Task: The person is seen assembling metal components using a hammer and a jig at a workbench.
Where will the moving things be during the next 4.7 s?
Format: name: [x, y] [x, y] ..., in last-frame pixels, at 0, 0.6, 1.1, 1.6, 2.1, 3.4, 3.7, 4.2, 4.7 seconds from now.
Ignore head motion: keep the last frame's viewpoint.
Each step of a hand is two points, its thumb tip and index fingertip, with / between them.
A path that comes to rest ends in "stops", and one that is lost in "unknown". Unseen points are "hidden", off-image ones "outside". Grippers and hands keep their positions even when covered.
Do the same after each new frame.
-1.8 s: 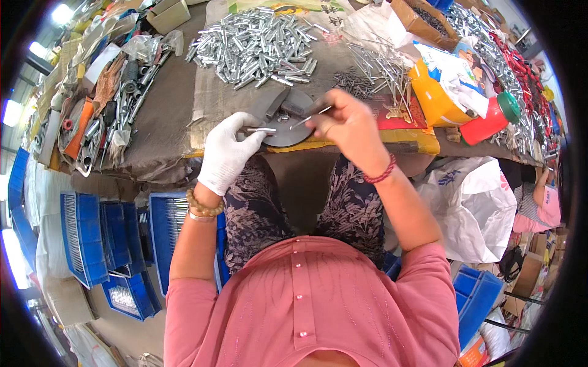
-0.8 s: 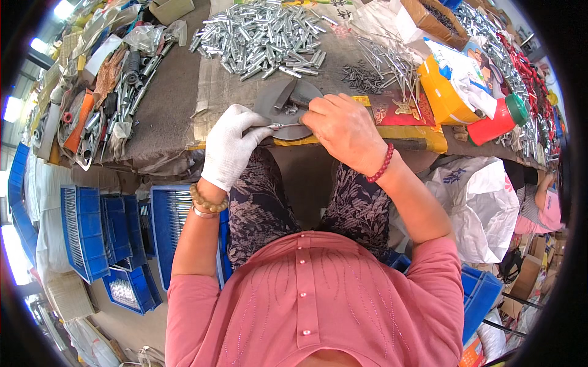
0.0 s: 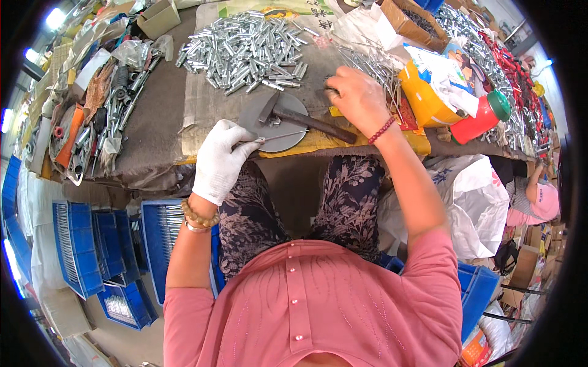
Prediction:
hammer with dark handle: [303, 120] [303, 120] hidden hidden hidden [292, 126] [295, 113] [306, 116] [306, 116]
silver metal socket sleeve: [254, 141] [257, 141] [262, 139] hidden hidden [259, 138] [258, 140] [258, 140] [214, 162]
thin steel rod: [286, 135] [287, 134] hidden hidden hidden [277, 133] [282, 136] [278, 161] [249, 183]
left hand: [253, 146]/[250, 142] [254, 145]/[251, 140] [258, 145]/[254, 140] [257, 142]/[254, 136] [259, 142]/[257, 134] [255, 144]/[250, 139] [256, 146]/[254, 140] [254, 154]/[241, 135] [221, 173]/[205, 156]
right hand: [333, 91]/[335, 89] [304, 101]/[301, 94] [275, 127]/[262, 103] [258, 138]/[241, 122] [263, 140]/[237, 122] [311, 146]/[296, 131] [307, 133]/[299, 119] [286, 180]/[290, 176] [284, 173]/[282, 152]

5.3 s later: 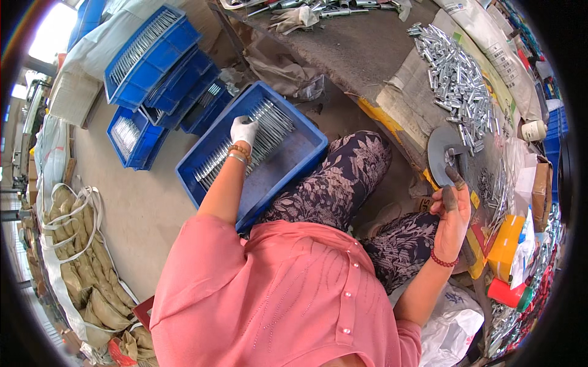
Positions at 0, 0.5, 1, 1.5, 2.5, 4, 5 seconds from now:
silver metal socket sleeve: hidden hidden hidden [428, 108] [429, 137] [427, 155] [426, 158]
left hand: [256, 122]/[247, 119] [295, 60]/[293, 57] [451, 109]/[456, 98] [415, 101]/[418, 95] [428, 141]/[430, 134] [424, 154]/[424, 149] [421, 157]/[426, 153]
right hand: [449, 187]/[449, 172] [439, 190]/[439, 177] [433, 188]/[433, 177] [431, 188]/[432, 174] [486, 236]/[495, 232] [447, 192]/[451, 187] [478, 189]/[481, 184]

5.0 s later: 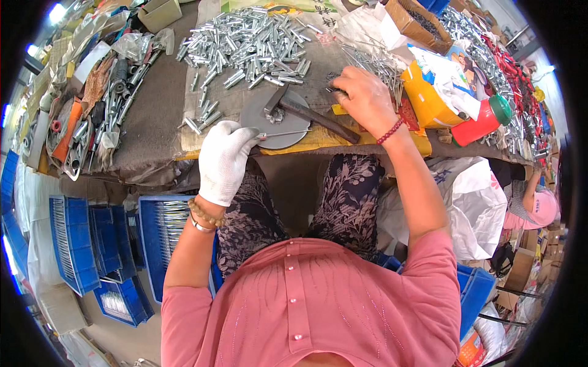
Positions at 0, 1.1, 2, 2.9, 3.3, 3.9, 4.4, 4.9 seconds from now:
hammer with dark handle: [309, 115] [309, 115] [309, 115] [309, 115] [298, 109] [289, 137] [293, 110] [286, 101]
right hand: [340, 94]/[337, 87] [278, 129]/[276, 122] [272, 133]/[273, 128] [273, 131]/[271, 124] [311, 119]/[307, 101] [311, 147]/[298, 134] [309, 121]/[298, 101] [296, 127]/[294, 115]

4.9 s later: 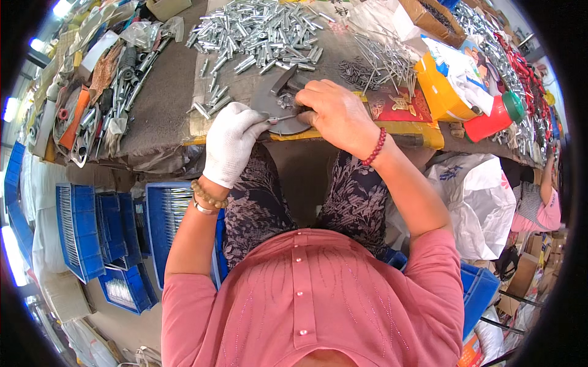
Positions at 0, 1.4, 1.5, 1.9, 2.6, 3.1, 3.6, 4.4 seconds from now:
silver metal socket sleeve: [270, 120] [268, 122] [267, 122] [263, 116] [264, 128] [264, 154] [270, 153] [271, 121]
thin steel rod: [288, 117] [288, 119] [287, 120] [278, 115] [302, 125] [302, 152] [304, 145] [300, 115]
right hand: [307, 114]/[305, 101] [311, 118]/[306, 112] [310, 120]/[306, 114] [297, 119]/[297, 113] [294, 180]/[293, 178] unknown

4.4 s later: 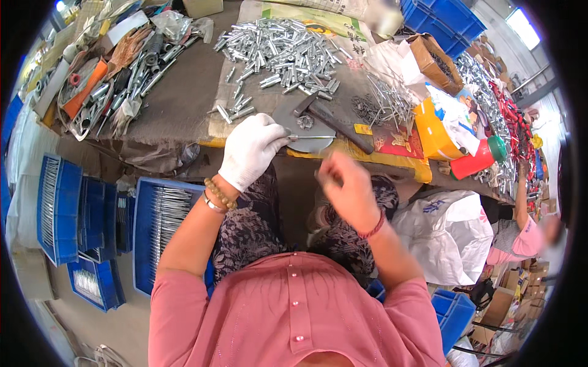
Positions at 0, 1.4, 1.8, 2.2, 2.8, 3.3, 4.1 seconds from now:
hammer with dark handle: [332, 122] [332, 122] [330, 113] [324, 139] [334, 126] stops
silver metal socket sleeve: [289, 138] [284, 141] [288, 136] [287, 138] [291, 140] [285, 146] [167, 219]
thin steel rod: [316, 138] hidden [316, 135] [313, 141] [310, 147] [296, 170] [185, 225]
left hand: [286, 141]/[286, 136] [279, 145]/[275, 141] [285, 139]/[282, 135] [284, 142]/[281, 137] [284, 143]/[283, 136] [281, 158]/[272, 136] [171, 217]/[163, 218]
right hand: [322, 177]/[317, 163] [310, 143]/[308, 123] [339, 131]/[338, 116] [335, 158]/[326, 144] [324, 158]/[330, 153] [300, 188]/[302, 182] [294, 202]/[286, 189]

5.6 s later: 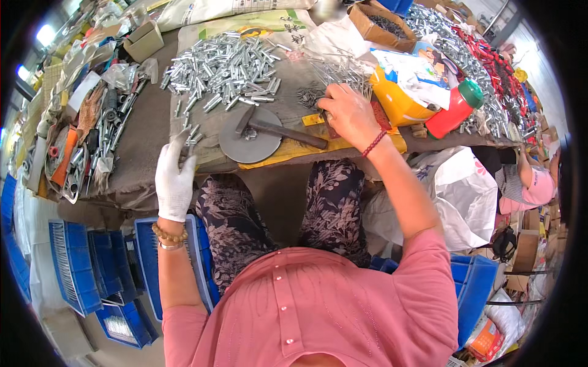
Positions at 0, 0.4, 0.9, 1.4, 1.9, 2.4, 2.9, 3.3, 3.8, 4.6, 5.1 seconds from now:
silver metal socket sleeve: [193, 141] [237, 153] [240, 153] [241, 153] [240, 150] [243, 160] [242, 154] stops
left hand: [192, 159]/[187, 136] [234, 155]/[233, 151] [236, 156]/[233, 151] [237, 157]/[234, 153] [237, 156]/[234, 152] [244, 163]/[237, 161] [243, 157]/[238, 154] stops
right hand: [332, 110]/[325, 107] [315, 118]/[312, 111] [268, 149]/[270, 148] [264, 148]/[263, 148] [313, 105]/[313, 98] [312, 115]/[313, 108] [299, 108]/[301, 102] [236, 154]/[221, 139] [251, 133]/[242, 108] [250, 143]/[232, 126] [288, 133]/[277, 114]

